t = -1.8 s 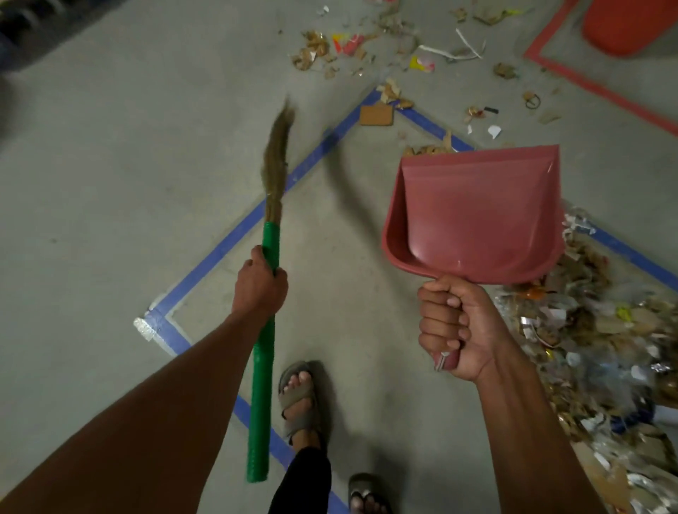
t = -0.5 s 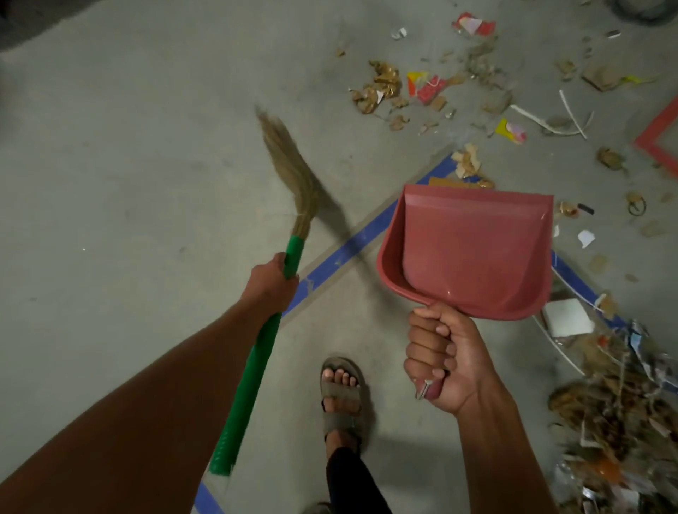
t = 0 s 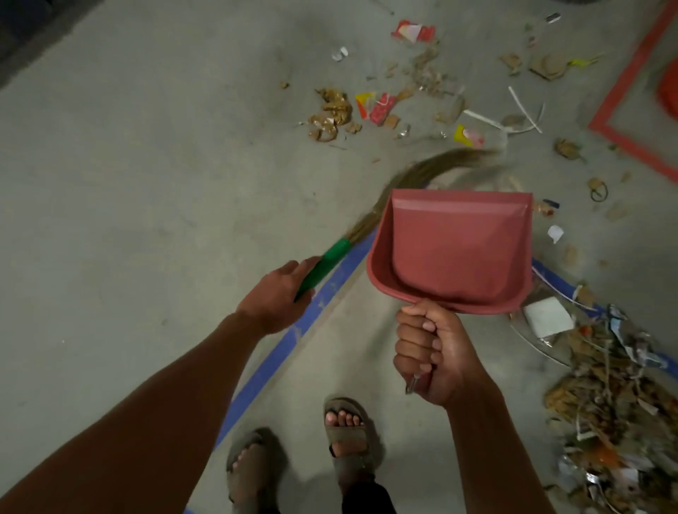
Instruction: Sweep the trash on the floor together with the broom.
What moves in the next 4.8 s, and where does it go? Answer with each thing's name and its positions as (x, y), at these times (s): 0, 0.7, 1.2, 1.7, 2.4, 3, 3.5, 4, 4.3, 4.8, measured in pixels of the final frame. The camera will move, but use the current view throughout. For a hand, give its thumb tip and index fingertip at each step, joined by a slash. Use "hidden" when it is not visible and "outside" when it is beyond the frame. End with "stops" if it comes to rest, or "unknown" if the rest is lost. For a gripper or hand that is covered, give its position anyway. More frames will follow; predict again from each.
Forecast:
grass broom with green handle: (316, 276) (240, 178) (179, 132) (126, 150) (166, 60) (274, 69) (268, 67) (339, 152) (341, 145) (326, 178)
red plastic dustpan: (452, 254) (325, 173) (255, 103) (224, 40) outside (312, 3) (322, 53) (376, 129) (388, 159) (384, 194)
cardboard and wrapper scraps: (609, 403) (548, 337) (485, 229) (444, 148) (444, 148) (440, 81) (400, 9) (444, 85) (473, 110) (486, 176)
left hand: (311, 291)/(317, 256) (238, 187)/(244, 171) (174, 145)/(183, 113) (131, 156)/(125, 145) (166, 71)/(161, 48) (263, 76)/(281, 60) (265, 73)/(271, 61) (329, 152)/(351, 145) (332, 147)/(358, 134) (320, 186)/(337, 168)
right hand: (403, 312)/(429, 326) (272, 220)/(296, 238) (195, 142)/(224, 174) (181, 88)/(198, 98) (214, 40)/(225, 45) (255, 30)/(262, 46) (261, 59)/(261, 75) (325, 127)/(320, 141) (334, 149)/(328, 166) (333, 183)/(325, 198)

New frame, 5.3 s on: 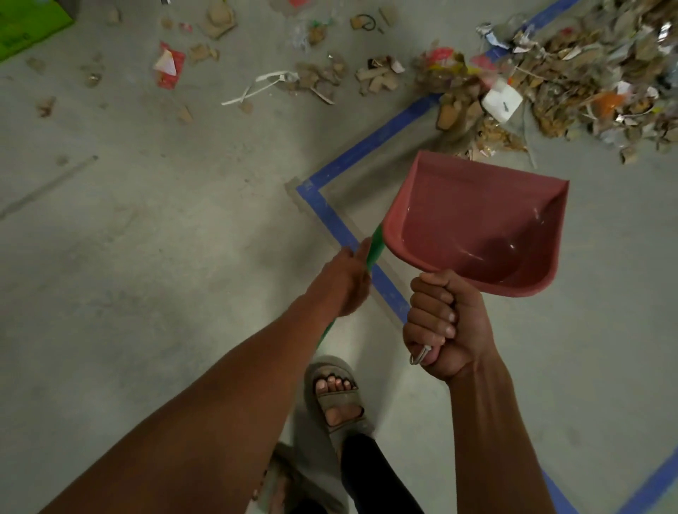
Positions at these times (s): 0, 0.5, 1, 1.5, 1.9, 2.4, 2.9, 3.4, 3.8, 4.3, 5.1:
grass broom with green handle: (371, 254) (218, 220) (164, 233) (102, 164) outside (25, 148) outside (32, 183) outside (15, 184) (79, 69)
red plastic dustpan: (477, 226) (398, 168) (288, 154) (164, 76) (96, 17) (86, 16) (94, 4) (51, 39) (6, 59) outside outside
cardboard and wrapper scraps: (540, 90) (482, 32) (336, 42) outside outside outside (304, 34) (304, 34) (304, 34) (285, 41) (348, 24)
left hand: (366, 269)/(367, 235) (224, 234)/(203, 194) (168, 235)/(151, 213) (91, 183)/(94, 149) outside (26, 157)/(15, 139) outside (27, 198)/(21, 176) outside (4, 206)/(8, 176) (67, 82)/(76, 61)
right hand: (423, 280)/(449, 301) (346, 240)/(373, 254) (252, 224)/(274, 235) (124, 151)/(147, 168) (69, 90)/(84, 100) (67, 78)/(83, 84) (69, 70)/(86, 76) (22, 100)/(44, 111) outside outside (60, 31)/(70, 42)

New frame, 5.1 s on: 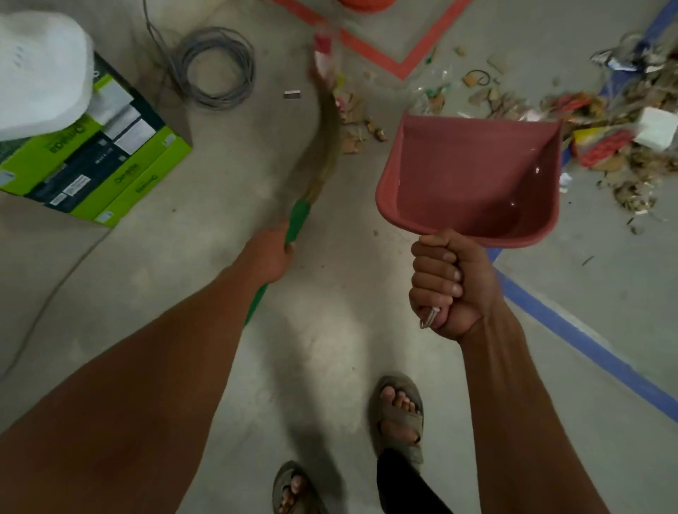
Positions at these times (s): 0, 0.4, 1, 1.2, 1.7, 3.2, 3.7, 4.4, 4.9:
grass broom with green handle: (293, 226) (270, 199) (268, 171) (232, 141) (227, 134) (372, 63) (355, 89) (413, 108) (398, 191)
red plastic dustpan: (471, 183) (483, 169) (381, 151) (352, 113) (323, 88) (492, 40) (499, 62) (559, 73) (578, 129)
cardboard and wrapper scraps: (593, 122) (590, 108) (518, 83) (498, 41) outside outside outside outside (622, 50)
left hand: (289, 244)/(284, 217) (267, 219)/(257, 184) (255, 186)/(258, 159) (222, 160)/(222, 131) (226, 140)/(224, 121) (369, 67)/(369, 67) (360, 91)/(357, 90) (401, 124)/(417, 89) (400, 199)/(394, 188)
right hand: (419, 245)/(450, 260) (428, 239)/(459, 254) (330, 216)/(351, 231) (296, 179)/(319, 196) (278, 142)/(294, 154) (424, 83)/(439, 101) (429, 100)/(444, 121) (478, 105)/(491, 132) (490, 157)/(503, 181)

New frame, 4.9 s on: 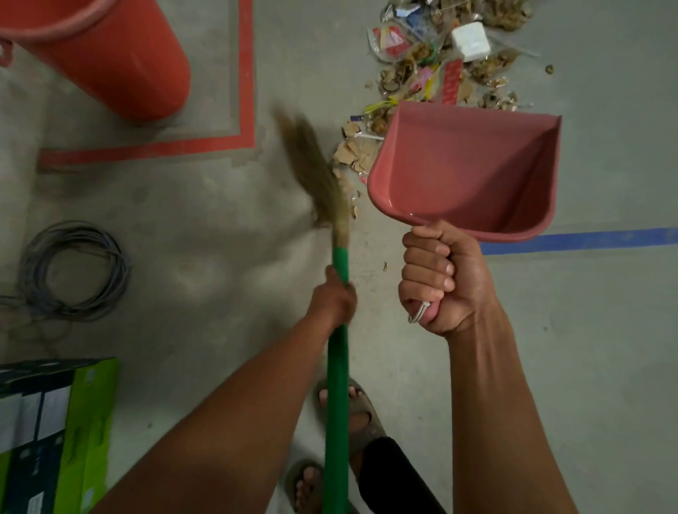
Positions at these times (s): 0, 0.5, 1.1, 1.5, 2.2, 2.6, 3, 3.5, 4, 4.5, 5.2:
grass broom with green handle: (340, 270) (346, 231) (417, 266) (434, 159) (369, 233) (309, 194) (304, 106) (233, 207) (294, 134) (229, 214) (378, 182)
red plastic dustpan: (466, 174) (573, 194) (627, 148) outside outside (543, 185) (528, 133) (502, 171) (512, 190) (508, 191) (590, 181)
cardboard and wrapper scraps: (434, 64) (483, 49) (482, 36) (509, 20) (452, 55) (452, 55) outside outside (433, 52) (453, 60) (453, 60)
left hand: (348, 279)/(333, 267) (351, 249)/(341, 230) (428, 268)/(406, 258) (452, 147)/(433, 146) (367, 238)/(376, 229) (294, 197)/(304, 186) (289, 117)/(296, 97) (241, 216)/(241, 208) (288, 134)/(281, 130) (231, 211)/(231, 200) (369, 181)/(360, 180)
right hand: (412, 238)/(441, 253) (498, 272)/(536, 292) (557, 227)/(604, 240) (604, 206)/(652, 226) (620, 220)/(673, 249) (455, 227)/(487, 255) (437, 185)/(468, 205) (418, 215)/(446, 239) (428, 229)/(455, 254) (424, 233)/(454, 257) (490, 213)/(517, 243)

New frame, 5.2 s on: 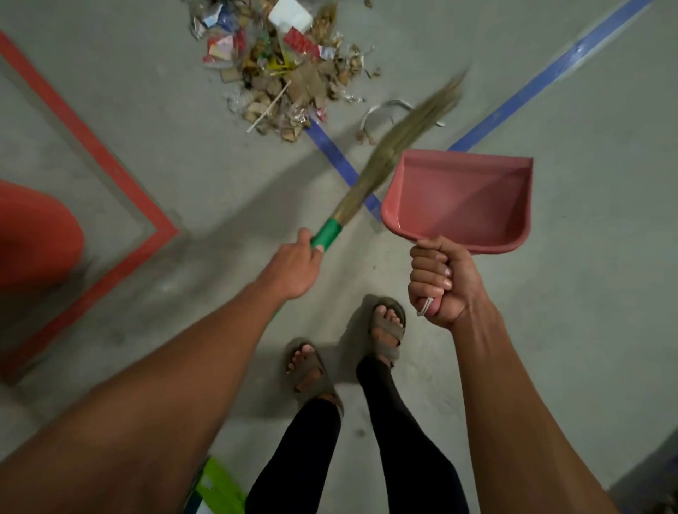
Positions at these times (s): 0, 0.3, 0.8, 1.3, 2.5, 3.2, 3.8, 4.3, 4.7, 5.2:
grass broom with green handle: (323, 240) (371, 199) (446, 207) (463, 218) (343, 173) (286, 124) (295, 148) (233, 165) (225, 116) (287, 136)
red plastic dustpan: (459, 203) (503, 190) (604, 199) (642, 237) (525, 164) (466, 141) (443, 129) (423, 143) (422, 122) (434, 135)
cardboard and wrapper scraps: (286, 64) (286, 64) (286, 64) (286, 64) (286, 64) (280, 23) (287, 19) (275, 28) outside outside
left hand: (318, 246)/(309, 244) (366, 206)/(361, 196) (442, 218)/(442, 189) (455, 230)/(463, 206) (342, 184)/(338, 155) (284, 139)/(276, 115) (297, 156)/(292, 130) (231, 173)/(226, 156) (225, 100)/(214, 86) (289, 137)/(280, 113)
right hand: (416, 249)/(441, 262) (461, 233)/(483, 244) (545, 229)/(563, 248) (578, 248)/(590, 269) (477, 200)/(495, 215) (430, 185)/(450, 196) (408, 177)/(430, 186) (394, 191)/(415, 198) (391, 171)/(412, 180) (401, 181)/(421, 190)

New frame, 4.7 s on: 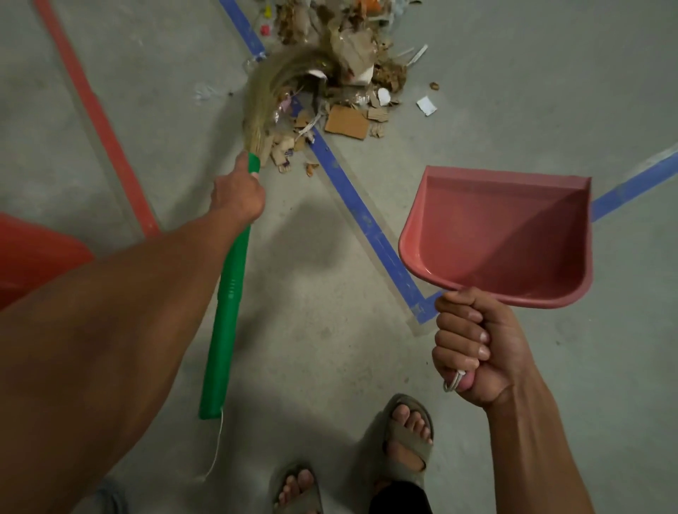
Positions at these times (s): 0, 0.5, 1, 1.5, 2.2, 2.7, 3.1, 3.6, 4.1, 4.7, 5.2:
grass broom with green handle: (250, 191) (315, 221) (356, 260) (371, 184) (342, 186) (285, 139) outside outside outside outside outside
red plastic dustpan: (498, 238) (516, 259) (544, 265) (555, 211) (556, 143) outside outside outside outside outside outside
left hand: (251, 175)/(245, 158) (317, 223)/(311, 195) (350, 268)/(356, 245) (375, 178)/(372, 150) (353, 182)/(345, 152) (280, 157)/(269, 148) outside outside outside outside outside
right hand: (443, 300)/(475, 318) (457, 315)/(489, 336) (481, 316)/(512, 339) (491, 272)/(524, 291) (483, 233)/(521, 253) (387, 32)/(445, 72) outside outside outside outside outside

